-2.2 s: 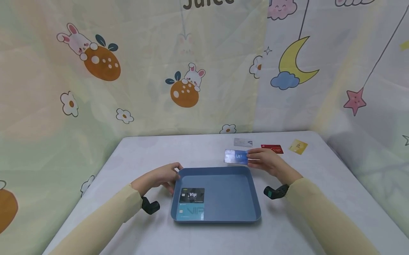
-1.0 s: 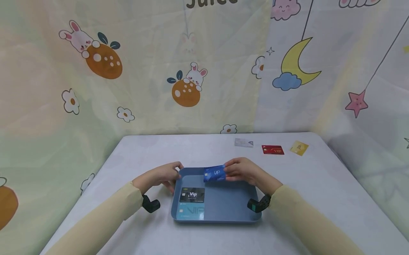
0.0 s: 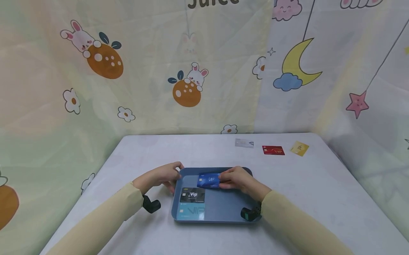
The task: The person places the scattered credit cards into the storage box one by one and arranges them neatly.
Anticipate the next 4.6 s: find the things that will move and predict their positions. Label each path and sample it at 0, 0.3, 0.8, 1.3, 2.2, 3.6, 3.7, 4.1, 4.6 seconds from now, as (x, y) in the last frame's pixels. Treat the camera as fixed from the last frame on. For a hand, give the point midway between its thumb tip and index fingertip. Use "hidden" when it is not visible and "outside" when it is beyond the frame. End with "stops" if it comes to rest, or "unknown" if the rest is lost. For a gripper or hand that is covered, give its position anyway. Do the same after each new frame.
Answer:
dark blue VIP card: (208, 181) (205, 181) (201, 181) (196, 181) stops
right hand: (221, 179) (218, 179) (214, 180) (208, 179) (211, 175) (261, 154) (268, 153) (292, 149) (304, 153)

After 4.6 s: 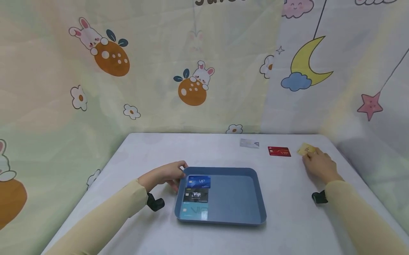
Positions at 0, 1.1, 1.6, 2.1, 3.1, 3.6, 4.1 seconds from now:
gold VIP card: (307, 150) (307, 168) (301, 170) (295, 166) (293, 166) (291, 166) (284, 164)
right hand: (311, 155) (314, 165) (314, 168) (310, 165) (308, 164) (304, 163) (297, 162)

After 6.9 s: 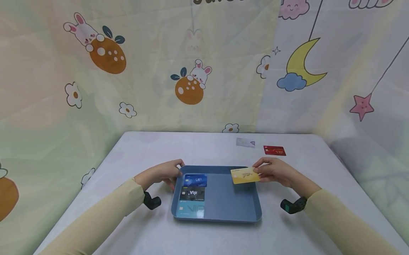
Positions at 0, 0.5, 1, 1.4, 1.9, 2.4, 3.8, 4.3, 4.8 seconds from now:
gold VIP card: (245, 175) (242, 177) (237, 181) (233, 184) (229, 186) (227, 189) (221, 202) (220, 206) (220, 210)
right hand: (255, 170) (251, 172) (247, 175) (244, 177) (240, 178) (238, 181) (230, 193) (231, 200) (232, 204)

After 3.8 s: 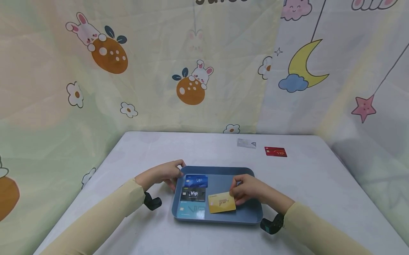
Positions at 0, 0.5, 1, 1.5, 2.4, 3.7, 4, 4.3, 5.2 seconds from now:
gold VIP card: (222, 203) (221, 207) (221, 211) stops
right hand: (232, 194) (232, 201) (233, 205) (235, 199) (245, 176) (276, 164) (282, 161) (284, 156) (284, 158)

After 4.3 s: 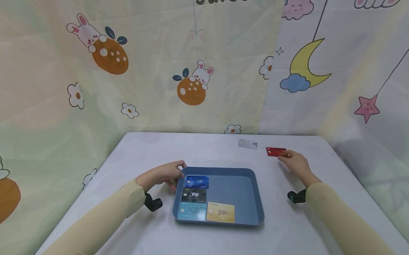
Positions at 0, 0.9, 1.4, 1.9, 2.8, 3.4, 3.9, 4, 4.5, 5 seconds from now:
red VIP card: (277, 152) (278, 157) (278, 158) (277, 162) (275, 163) (274, 162) (271, 161) (271, 160) (266, 159) (259, 159)
right hand: (286, 157) (286, 159) (284, 161) (287, 160) (289, 158) (288, 158) (285, 157) (284, 157) (280, 156) (273, 155)

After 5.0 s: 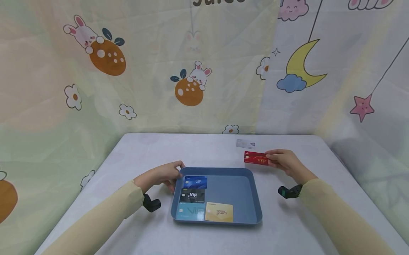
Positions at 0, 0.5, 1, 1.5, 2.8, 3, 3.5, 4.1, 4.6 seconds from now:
red VIP card: (257, 159) (250, 159) (245, 161) (238, 166) (223, 182) (221, 184) (221, 188) (220, 193) (221, 194)
right hand: (270, 155) (264, 155) (257, 157) (249, 161) (234, 177) (233, 178) (232, 182) (231, 188) (232, 188)

